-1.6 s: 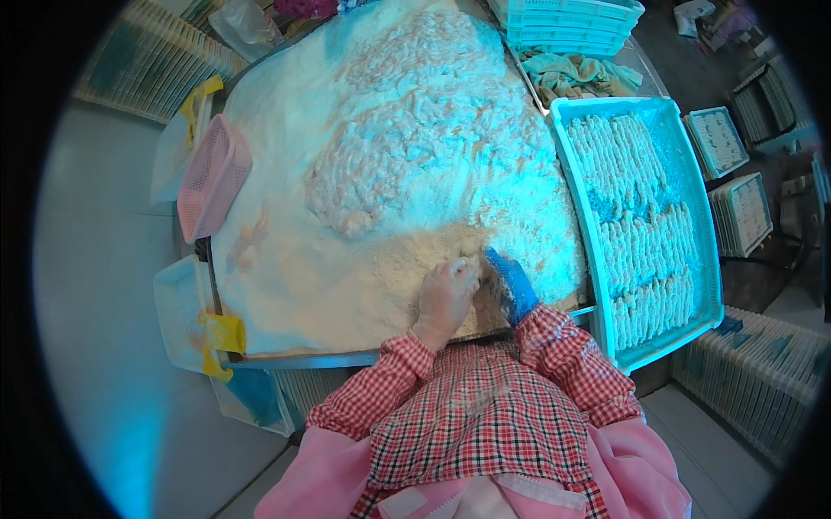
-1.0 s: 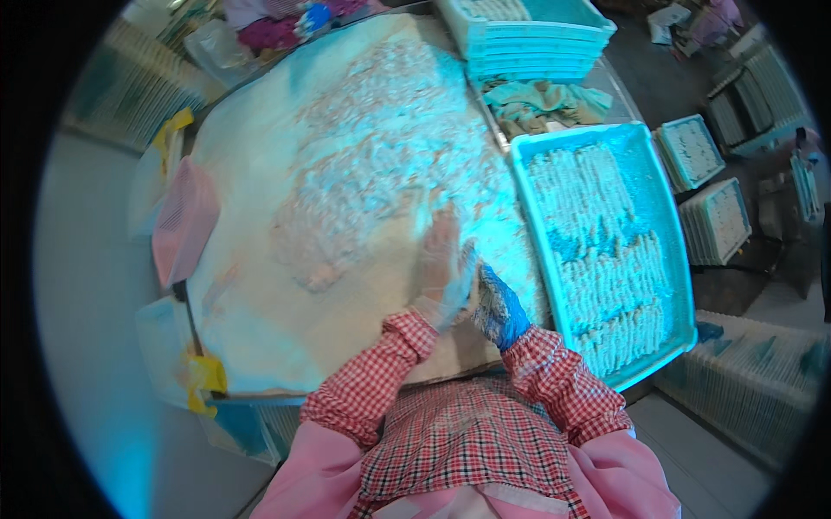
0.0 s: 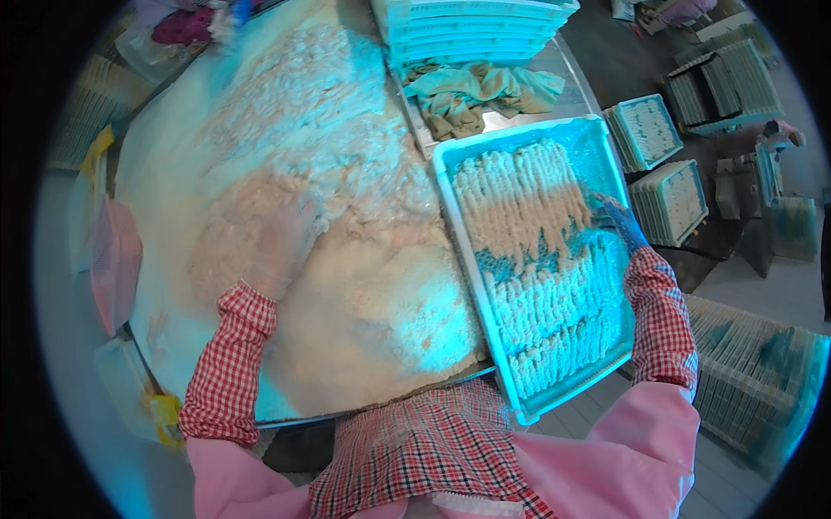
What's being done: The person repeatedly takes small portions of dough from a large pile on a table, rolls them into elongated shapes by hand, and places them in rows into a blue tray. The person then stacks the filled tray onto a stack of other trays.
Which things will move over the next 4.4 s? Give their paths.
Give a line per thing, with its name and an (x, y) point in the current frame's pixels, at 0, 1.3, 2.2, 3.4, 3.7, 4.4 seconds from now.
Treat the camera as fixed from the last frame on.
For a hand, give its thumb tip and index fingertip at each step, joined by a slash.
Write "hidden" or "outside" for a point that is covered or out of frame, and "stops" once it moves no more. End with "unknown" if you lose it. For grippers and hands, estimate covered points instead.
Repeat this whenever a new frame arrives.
floured dough strip: (306, 218) (314, 314) (345, 353) (494, 320) (609, 205) hidden
left hand: (320, 224)/(317, 214) (309, 329)/(293, 318) (340, 361)/(332, 345) (315, 267)/(295, 247) (313, 269)/(302, 251) (322, 346)/(311, 331)
right hand: (609, 200)/(599, 194) (373, 333)/(362, 306) (350, 345)/(346, 339) (518, 254)/(485, 253) (616, 173)/(600, 179) (607, 202)/(602, 193)

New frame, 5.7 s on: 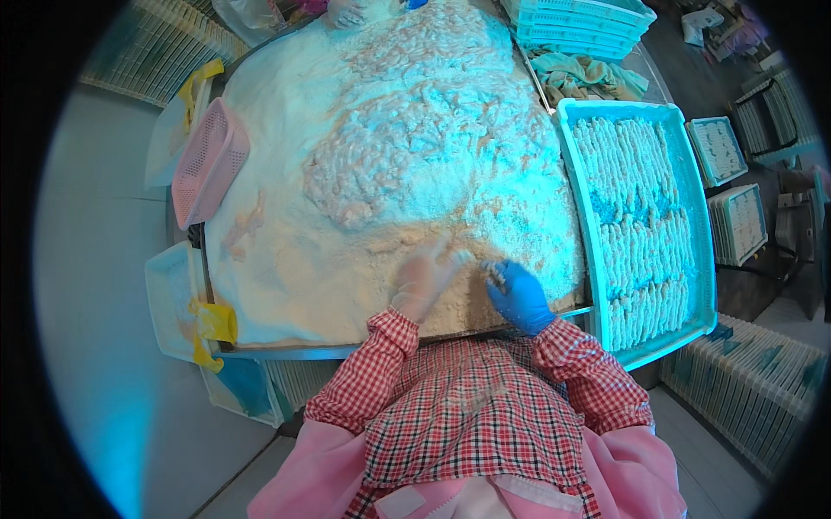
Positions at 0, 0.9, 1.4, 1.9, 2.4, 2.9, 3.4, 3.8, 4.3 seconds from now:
floured dough strip: (461, 259) (607, 268) (686, 244) hidden hidden hidden hidden hidden hidden
floured dough strip: hidden hidden (385, 247) (464, 281) (502, 270) (680, 175) (664, 176) hidden hidden
floured dough strip: hidden hidden hidden hidden hidden hidden (414, 107) (425, 251) (440, 255)
left hand: (452, 255)/(442, 238) (419, 247)/(412, 219) (402, 259)/(396, 242) (462, 289)/(454, 264) (513, 240)/(506, 206) (405, 107)/(388, 100) (408, 111)/(403, 108) (427, 244)/(420, 229) (431, 252)/(423, 226)
right hand: (492, 276)/(492, 254) (624, 244)/(608, 237) (702, 244)/(702, 246) (487, 261)/(472, 266) (528, 247)/(510, 225) (686, 151)/(678, 152) (693, 149)/(672, 152) (615, 178)/(611, 164) (505, 215)/(500, 196)

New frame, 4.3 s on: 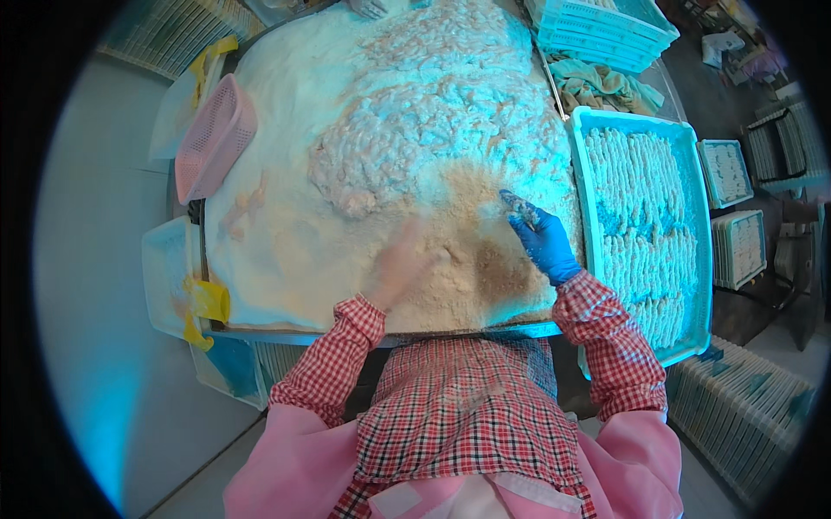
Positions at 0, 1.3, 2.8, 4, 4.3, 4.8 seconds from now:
floured dough strip: (440, 253) (420, 249) (423, 263) (679, 314) hidden hidden
floured dough strip: hidden hidden hidden hidden (365, 202) (407, 202)
left hand: (432, 249)/(425, 222) (422, 249)/(425, 243) (420, 267)/(413, 246) (382, 190)/(384, 174) (410, 231)/(415, 219) (418, 234)/(429, 212)
right hand: (509, 218)/(505, 199) (509, 195)/(496, 188) (474, 246)/(457, 260) (699, 308)/(693, 299) (692, 283)/(680, 274) (487, 234)/(486, 211)

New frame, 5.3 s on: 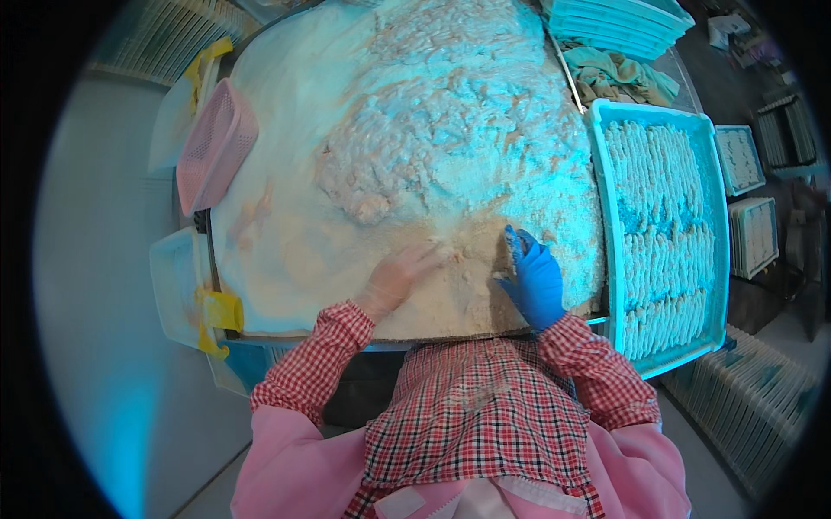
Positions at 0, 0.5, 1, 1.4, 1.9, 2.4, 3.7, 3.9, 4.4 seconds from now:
floured dough strip: (447, 253) (458, 231) (458, 237) (421, 241) (471, 260) (436, 254) (579, 244) (710, 220) (696, 183)
left hand: (432, 268)/(440, 254) (447, 238)/(452, 215) (432, 260)/(441, 248) (428, 247)/(421, 225) (465, 267)/(462, 246) (438, 253)/(446, 247) (482, 297)/(486, 262) (434, 224)/(427, 196) (423, 175)/(425, 154)
right hand: (500, 270)/(509, 228) (528, 239)/(533, 204) (500, 250)/(502, 216) (527, 230)/(525, 202) (492, 268)/(487, 261) (523, 218)/(513, 214) (585, 216)/(562, 220) (720, 181)/(702, 186) (715, 159)/(698, 161)

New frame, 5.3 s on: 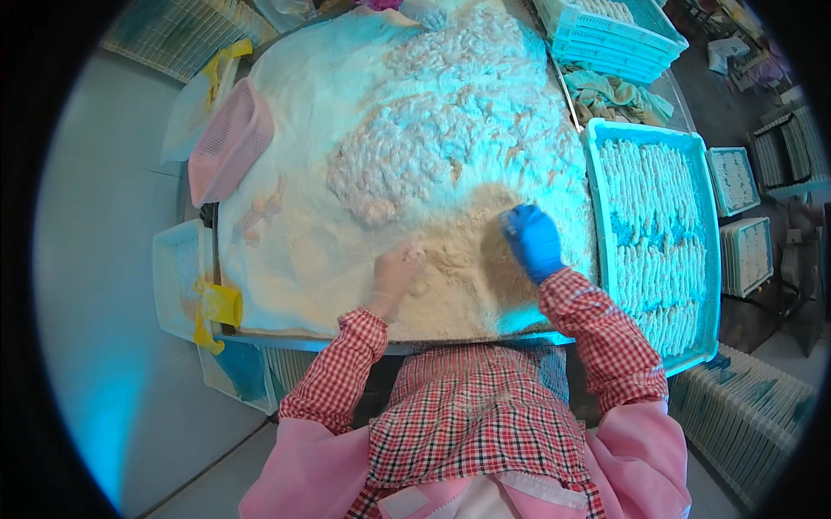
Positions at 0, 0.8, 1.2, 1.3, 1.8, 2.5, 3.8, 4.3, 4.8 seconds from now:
floured dough strip: (422, 252) (481, 291) (530, 270) (603, 241) (681, 194) hidden hidden hidden hidden
floured dough strip: hidden hidden hidden hidden (435, 191) (444, 241) (691, 287) (700, 294) hidden
floured dough strip: hidden hidden hidden hidden hidden hidden hidden (448, 140) (446, 240)
left hand: (426, 260)/(422, 240) (483, 273)/(470, 244) (517, 218)/(501, 184) (478, 194)/(461, 166) (445, 215)/(438, 206) (456, 259)/(448, 235) (446, 147)/(436, 131) (450, 144)/(440, 132) (450, 248)/(443, 233)
right hand: (511, 229)/(505, 218) (489, 262)/(478, 254) (560, 234)/(544, 229) (618, 209)/(599, 205) (697, 179)/(689, 180) (562, 218)/(564, 198) (704, 262)/(690, 259) (714, 281)/(710, 276) (535, 250)/(544, 219)

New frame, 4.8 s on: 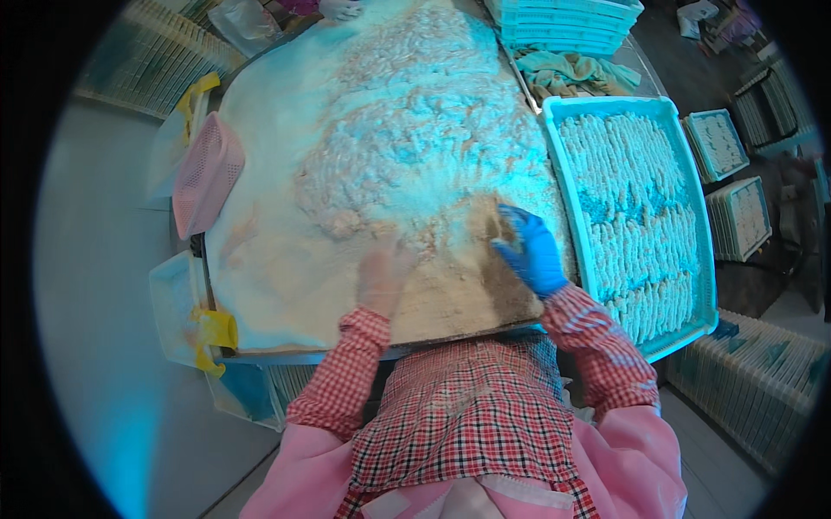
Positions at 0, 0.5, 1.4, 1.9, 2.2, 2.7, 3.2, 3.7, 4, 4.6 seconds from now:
floured dough strip: (413, 243) (451, 264) (471, 276) (472, 262) (484, 279) (487, 271) (471, 260) (455, 273) (463, 275) (456, 278)
left hand: (418, 250)/(410, 236) (431, 275)/(427, 255) (488, 251)/(485, 219) (454, 251)/(446, 226) (501, 276)/(491, 237) (400, 251)/(383, 231) (461, 272)/(456, 251) (489, 273)/(478, 241) (442, 255)/(429, 227) (471, 273)/(470, 241)
right hand: (501, 240)/(506, 208) (479, 292)/(469, 268) (492, 251)/(467, 242) (491, 244)/(472, 243) (514, 260)/(491, 242) (508, 244)/(480, 242) (499, 232)/(469, 225) (480, 271)/(478, 242) (478, 252)/(459, 250) (461, 260)/(455, 240)

